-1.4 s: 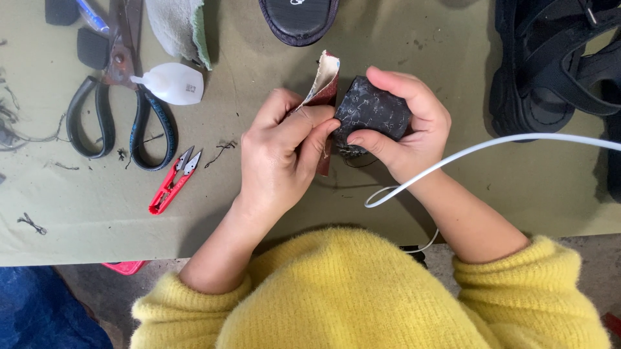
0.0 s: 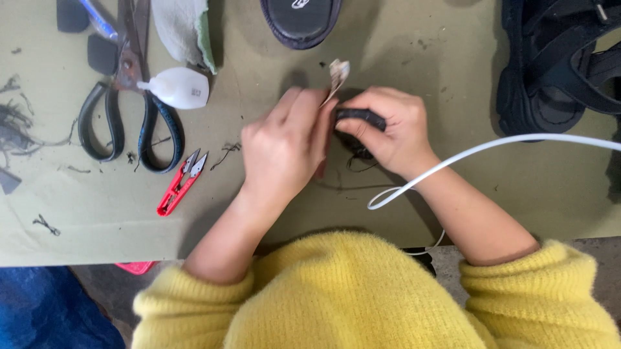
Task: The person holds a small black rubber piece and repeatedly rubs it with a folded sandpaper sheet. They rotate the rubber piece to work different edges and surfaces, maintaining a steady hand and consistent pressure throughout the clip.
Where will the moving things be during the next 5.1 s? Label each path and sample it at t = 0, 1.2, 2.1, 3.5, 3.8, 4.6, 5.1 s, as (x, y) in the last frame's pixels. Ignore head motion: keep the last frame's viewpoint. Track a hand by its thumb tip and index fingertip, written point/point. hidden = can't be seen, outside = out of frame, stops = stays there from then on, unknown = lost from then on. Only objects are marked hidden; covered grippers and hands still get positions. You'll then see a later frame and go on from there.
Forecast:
black rubber piece: (359, 118) (354, 113) (355, 109) (359, 118) (361, 105) (364, 90) (369, 83)
folded red-brown sandpaper: (328, 105) (297, 99) (299, 128) (322, 116) (327, 88) (315, 116) (306, 148)
left hand: (330, 98)/(320, 108) (294, 90)/(290, 92) (297, 117)/(293, 128) (325, 116)/(323, 118) (328, 78)/(329, 75) (311, 113)/(309, 114) (304, 126)/(296, 141)
right hand: (336, 123)/(343, 116) (336, 118)/(335, 103) (333, 107)/(337, 97) (333, 113)/(341, 106) (336, 101)/(345, 94) (345, 90)/(353, 80) (366, 77)/(377, 54)

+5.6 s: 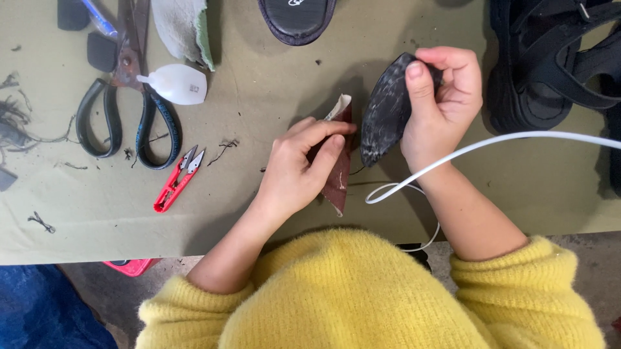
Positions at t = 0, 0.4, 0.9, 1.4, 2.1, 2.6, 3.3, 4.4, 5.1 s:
black rubber piece: (390, 105) (365, 90) (355, 102) (364, 112) (357, 118) (360, 120) (361, 108) (368, 98) (361, 133)
folded red-brown sandpaper: (338, 155) (342, 171) (333, 168) (319, 174) (329, 102) (338, 111) (312, 125) (294, 146) (306, 161)
left hand: (338, 137)/(353, 129) (352, 139)/(357, 135) (340, 126)/(341, 133) (348, 136)/(330, 145) (333, 91)/(322, 92) (333, 116)/(330, 120) (310, 123)/(305, 131) (289, 135)/(278, 142) (336, 150)/(340, 113)
right hand: (416, 62)/(424, 57) (389, 73)/(378, 57) (335, 139)/(345, 77) (350, 125)/(349, 93) (338, 121)/(346, 120) (337, 121)/(345, 123) (341, 110)/(350, 109) (348, 108)/(356, 87) (344, 159)/(348, 131)

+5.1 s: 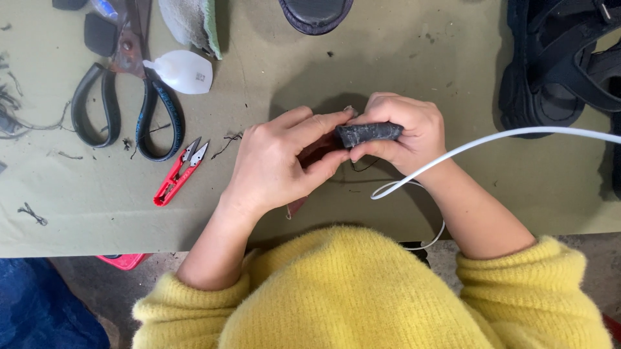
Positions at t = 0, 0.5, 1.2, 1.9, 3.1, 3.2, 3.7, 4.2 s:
black rubber piece: (369, 133) (363, 126) (364, 105) (372, 100) (382, 99) (384, 97) (376, 118) (373, 102)
folded red-brown sandpaper: (310, 160) (312, 170) (322, 110) (322, 109) (341, 136) (328, 148) (326, 143) (333, 130)
left hand: (342, 149)/(348, 112) (340, 134)/(329, 134) (316, 119)/(312, 118) (317, 107)/(305, 110) (334, 143)/(329, 145) (323, 151)/(319, 150) (320, 144)/(317, 149) (327, 136)/(318, 147)
right hand: (350, 159)/(355, 131) (347, 147)/(347, 116) (345, 102)/(354, 96) (349, 100)/(362, 88) (358, 105)/(371, 87) (360, 105)/(374, 83) (357, 123)/(367, 107) (351, 105)/(362, 93)

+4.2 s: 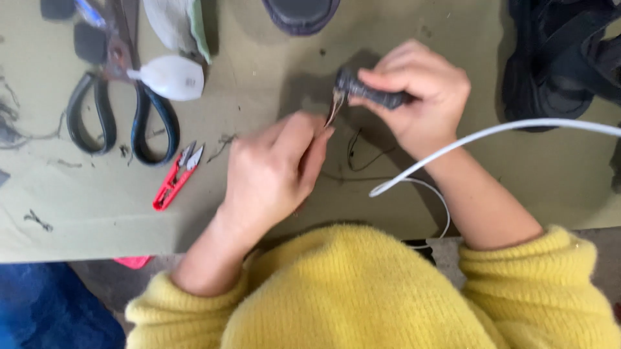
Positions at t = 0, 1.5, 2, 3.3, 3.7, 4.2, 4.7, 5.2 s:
black rubber piece: (370, 91) (406, 74) (420, 62) (403, 77) (389, 102) (376, 115) (372, 100) (400, 111)
folded red-brown sandpaper: (329, 121) (368, 103) (328, 119) (321, 100) (335, 114) (322, 168) (314, 88) (334, 141)
left hand: (323, 129)/(314, 140) (360, 118)/(351, 113) (320, 110)/(317, 105) (321, 79)/(330, 42) (366, 127)/(359, 72) (357, 125)/(338, 128) (353, 104)/(332, 126) (384, 137)/(374, 66)
right hand: (347, 95)/(359, 82) (383, 75)/(396, 54) (391, 62)/(416, 50) (383, 90)/(414, 48) (379, 133)/(395, 88) (356, 136)/(365, 104) (371, 105)/(362, 92) (383, 97)/(381, 76)

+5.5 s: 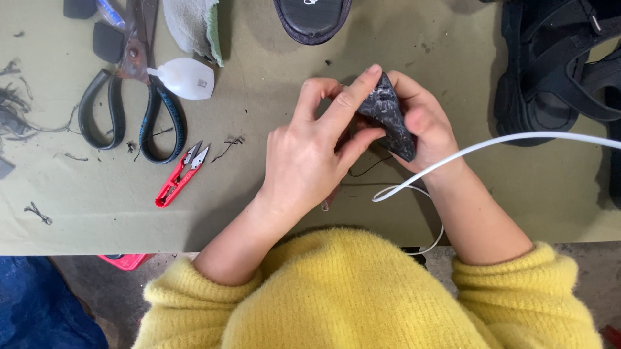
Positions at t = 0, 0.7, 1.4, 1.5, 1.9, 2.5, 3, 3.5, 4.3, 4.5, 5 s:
black rubber piece: (389, 114) (365, 125) (371, 134) (369, 135) (397, 129) (378, 124) (383, 128) (382, 116) (396, 129) (408, 142) (419, 145)
folded red-brown sandpaper: (344, 141) (341, 155) (312, 175) (313, 175) (324, 146) (319, 94) (285, 98) (347, 114) (333, 69) (366, 78) (355, 98)
left hand: (379, 128)/(371, 74) (374, 133)/(358, 80) (347, 118)/(339, 119) (347, 123)/(344, 127) (349, 124)/(346, 86) (313, 97)/(309, 83) (279, 92)/(278, 80) (338, 89)/(338, 100) (321, 94)/(356, 58) (379, 122)/(398, 89) (365, 133)/(373, 105)
right hand: (414, 116)/(370, 94) (368, 117)/(374, 101) (377, 138)/(344, 109) (374, 138)/(351, 118) (393, 100)/(376, 101) (383, 101)/(375, 82) (380, 100)/(380, 94) (376, 109)/(397, 102) (399, 94)/(383, 81) (392, 104)/(378, 87) (377, 116)/(333, 71)

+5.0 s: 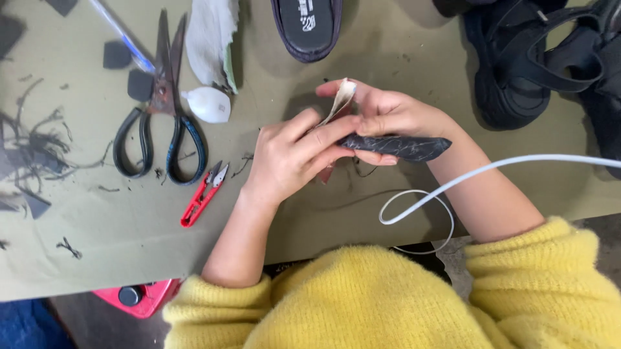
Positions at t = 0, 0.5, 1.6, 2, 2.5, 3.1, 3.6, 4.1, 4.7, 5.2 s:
black rubber piece: (396, 146) (398, 158) (388, 103) (401, 130) (405, 133) (395, 93) (389, 83) (398, 97) (384, 124) (389, 125)
folded red-brown sandpaper: (337, 116) (349, 129) (322, 126) (321, 126) (328, 146) (337, 138) (286, 121) (288, 113) (304, 136) (316, 164)
left hand: (351, 144)/(352, 119) (352, 158)/(362, 142) (337, 140)/(340, 137) (335, 147)/(341, 142) (346, 152)/(346, 138) (339, 135)/(330, 101) (273, 105)/(268, 117) (300, 123)/(285, 126) (307, 139)/(301, 147) (325, 149)/(319, 157)
right hand: (357, 127)/(317, 99) (360, 141)/(321, 101) (356, 143)/(355, 86) (349, 165)/(369, 133) (361, 163)/(371, 138) (358, 101)/(377, 98) (357, 94)/(382, 92) (353, 106)/(375, 95) (332, 139)/(351, 126) (337, 141)/(357, 124)

